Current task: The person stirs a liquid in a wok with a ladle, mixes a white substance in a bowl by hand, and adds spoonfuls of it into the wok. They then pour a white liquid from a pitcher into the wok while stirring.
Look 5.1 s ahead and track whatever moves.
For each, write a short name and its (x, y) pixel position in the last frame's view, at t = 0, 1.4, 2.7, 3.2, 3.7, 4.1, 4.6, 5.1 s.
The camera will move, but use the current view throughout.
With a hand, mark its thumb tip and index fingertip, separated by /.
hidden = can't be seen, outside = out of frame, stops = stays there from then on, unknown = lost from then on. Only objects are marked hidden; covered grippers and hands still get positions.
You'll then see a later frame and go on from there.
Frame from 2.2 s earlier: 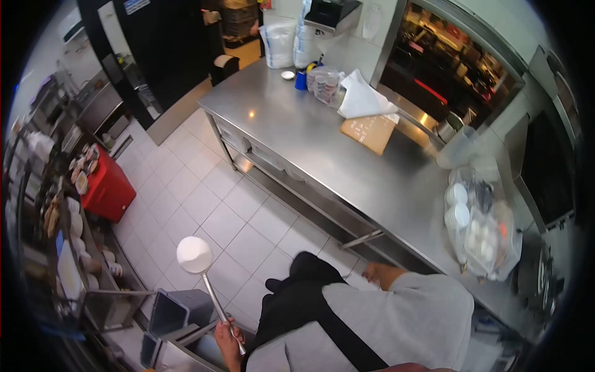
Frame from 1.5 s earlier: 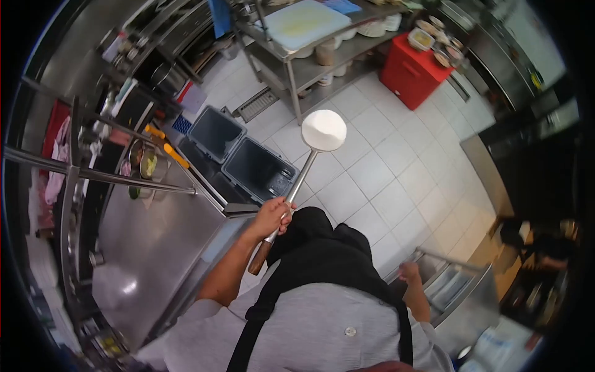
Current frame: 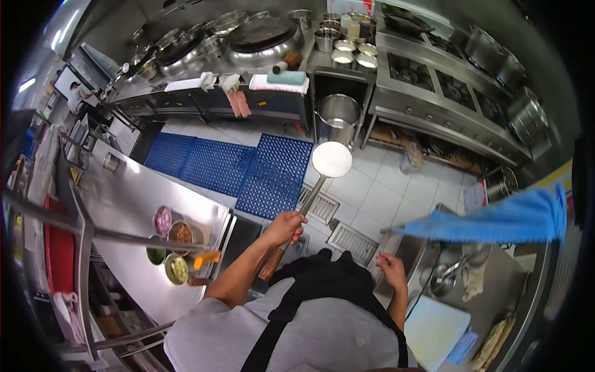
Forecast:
long steel ladle with wooden grip: (315, 191) (247, 35) (258, 35) (258, 35) (258, 35) (263, 39) stops
small steel bowl of white starch: hidden (207, 24) (193, 38) (183, 58) (187, 64) stops
left hand: (302, 216)/(305, 222) (246, 31)/(242, 35) (189, 47)/(189, 48) (177, 66)/(175, 67) (175, 66)/(174, 66) (195, 43)/(196, 42) (248, 40)/(245, 44) (248, 40)/(245, 45)
right hand: (378, 261)/(380, 253) (307, 105)/(311, 105) (208, 46)/(211, 44) (215, 24)/(220, 19) (215, 33)/(217, 31) (245, 47)/(252, 38) (253, 39)/(259, 38) (255, 37)/(261, 37)

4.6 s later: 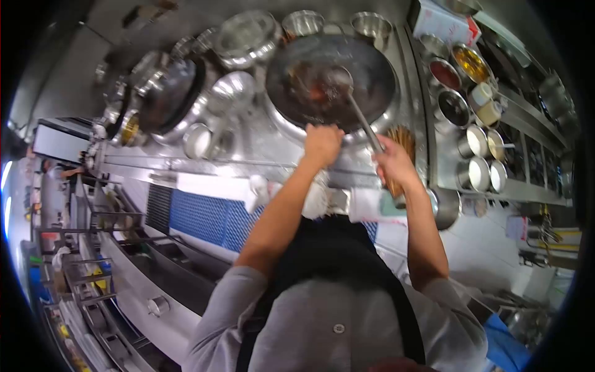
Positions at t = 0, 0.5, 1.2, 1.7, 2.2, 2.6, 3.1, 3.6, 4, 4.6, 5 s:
long steel ladle with wooden grip: (358, 112) (357, 105) (379, 85) (345, 100) outside (364, 78) (363, 100) (362, 103) (346, 110) (353, 100) (353, 91)
small steel bowl of white starch: (198, 141) (198, 141) (197, 142) (200, 140) (194, 141) (172, 129) (238, 136) (246, 136) stops
left hand: (342, 131)/(334, 137) (341, 131)/(334, 138) (205, 156)/(201, 159) (187, 148)/(192, 152) (189, 157)/(185, 159) (157, 144)/(159, 147) (224, 150)/(224, 153) (239, 148)/(230, 142) (256, 152)/(260, 130) stops
right hand: (373, 156)/(373, 138) (373, 146)/(372, 130) (380, 138)/(386, 114) (352, 136)/(349, 124) (396, 84)/(403, 46) (366, 124)/(371, 103) (369, 147)/(372, 126) (371, 147)/(373, 127) (365, 144)/(364, 128) (355, 147)/(361, 126) (365, 127)/(364, 110)

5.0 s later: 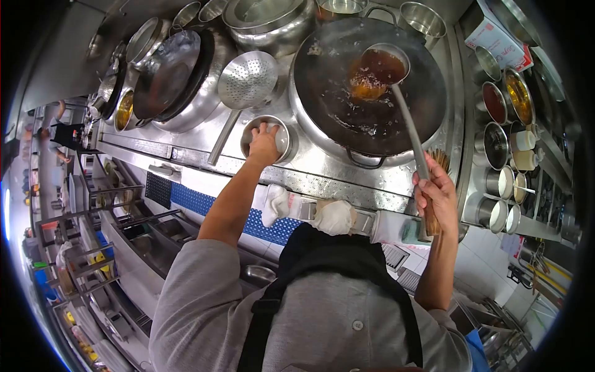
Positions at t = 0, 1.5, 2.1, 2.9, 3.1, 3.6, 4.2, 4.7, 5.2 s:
long steel ladle with wooden grip: (404, 110) (412, 111) (415, 110) (417, 110) (414, 108) (420, 101) (412, 110) (398, 123) (406, 112)
left hand: (279, 152)/(277, 126) (279, 149)/(275, 128) (265, 158)/(279, 138) (268, 160)/(283, 133) (271, 159)/(283, 132) (288, 146)/(285, 130) (289, 128)/(289, 126) (294, 117)/(275, 113) (290, 125)/(277, 120)
right hand: (422, 182)/(423, 155) (403, 189)/(407, 178) (406, 184)/(408, 174) (399, 185)/(402, 175) (398, 185)/(402, 175) (402, 178)/(406, 172) (410, 174)/(414, 168) (400, 183)/(403, 175) (402, 177)/(406, 171)

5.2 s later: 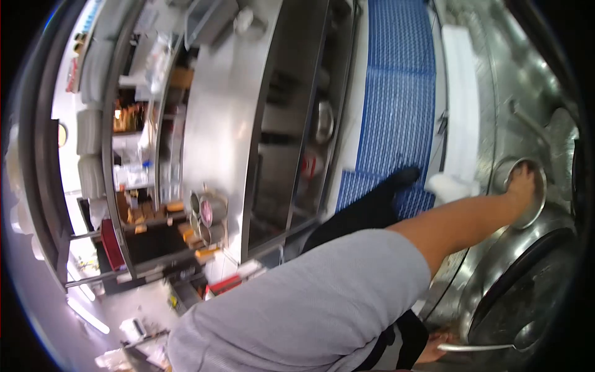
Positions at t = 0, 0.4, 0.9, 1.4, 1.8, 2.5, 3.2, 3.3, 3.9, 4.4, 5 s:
long steel ladle with wooden grip: (496, 348) (495, 348) (493, 351) (492, 355) (490, 364) (484, 370) outside (484, 363) outside (479, 363) (482, 362)
left hand: (523, 201)/(527, 181) (514, 202)/(526, 187) (518, 193)/(527, 184) (525, 198)/(535, 194) (503, 199)/(526, 216) (502, 199)/(525, 212) (504, 201)/(524, 208) (504, 199)/(523, 206) (508, 198)/(519, 196) (522, 193)/(530, 184) (505, 209)/(522, 221)
right hand: (450, 334)/(453, 333) (445, 334)/(449, 334) (445, 335)/(449, 336) (445, 338)/(444, 340) (442, 349)/(454, 363) (434, 369)/outside (438, 361)/(448, 369) (443, 353)/(453, 359) outside (424, 347)/(437, 357) (429, 348)/(442, 361)

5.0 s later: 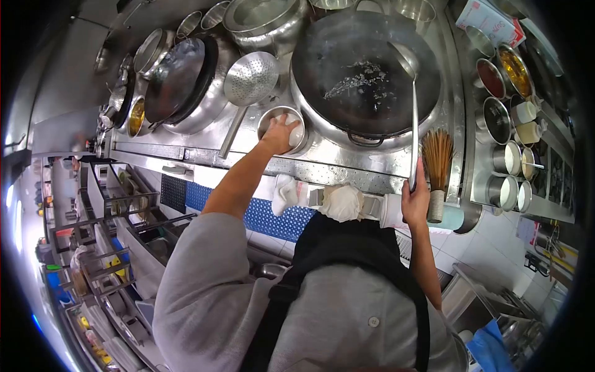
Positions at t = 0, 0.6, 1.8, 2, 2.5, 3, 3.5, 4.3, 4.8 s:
long steel ladle with wooden grip: (415, 100) (414, 99) (387, 101) (388, 105) (388, 100) (390, 96) (394, 91) stops
left hand: (292, 145)/(299, 122) (291, 147)/(296, 126) (286, 124)/(287, 122) (280, 124)/(282, 122) (296, 136)/(284, 119) (298, 133)/(283, 117) (298, 129)/(287, 116) (287, 129)/(288, 127) (293, 143)/(285, 125)
right hand: (410, 182)/(422, 158) (410, 184)/(421, 160) (416, 174)/(417, 143) (417, 177)/(418, 146) (419, 175)/(419, 146) (418, 175)/(416, 145) stops

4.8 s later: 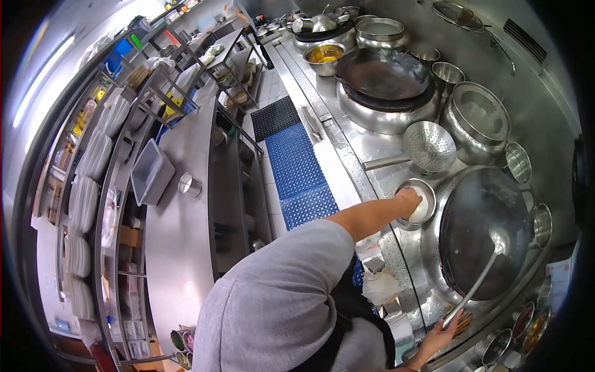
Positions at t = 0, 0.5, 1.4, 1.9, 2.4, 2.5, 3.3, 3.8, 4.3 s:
long steel ladle with wooden grip: (488, 267) (489, 267) (495, 276) (479, 271) (479, 266) (478, 271) (486, 271) (495, 286) (492, 281)
left hand: (406, 218)/(415, 202) (409, 220)/(421, 200) (413, 209)/(411, 197) (406, 218)/(418, 206) (404, 221)/(423, 212) (404, 221)/(423, 211) (409, 217)/(416, 212) (419, 214)/(422, 206) (407, 224)/(424, 218)
right hand: (443, 323)/(462, 310) (444, 324)/(463, 310) (446, 316)/(467, 309) (454, 313)/(459, 302) (449, 308)/(459, 297) (449, 318)/(459, 306) (453, 318)/(465, 306) (436, 327)/(456, 322) (434, 324)/(455, 318)

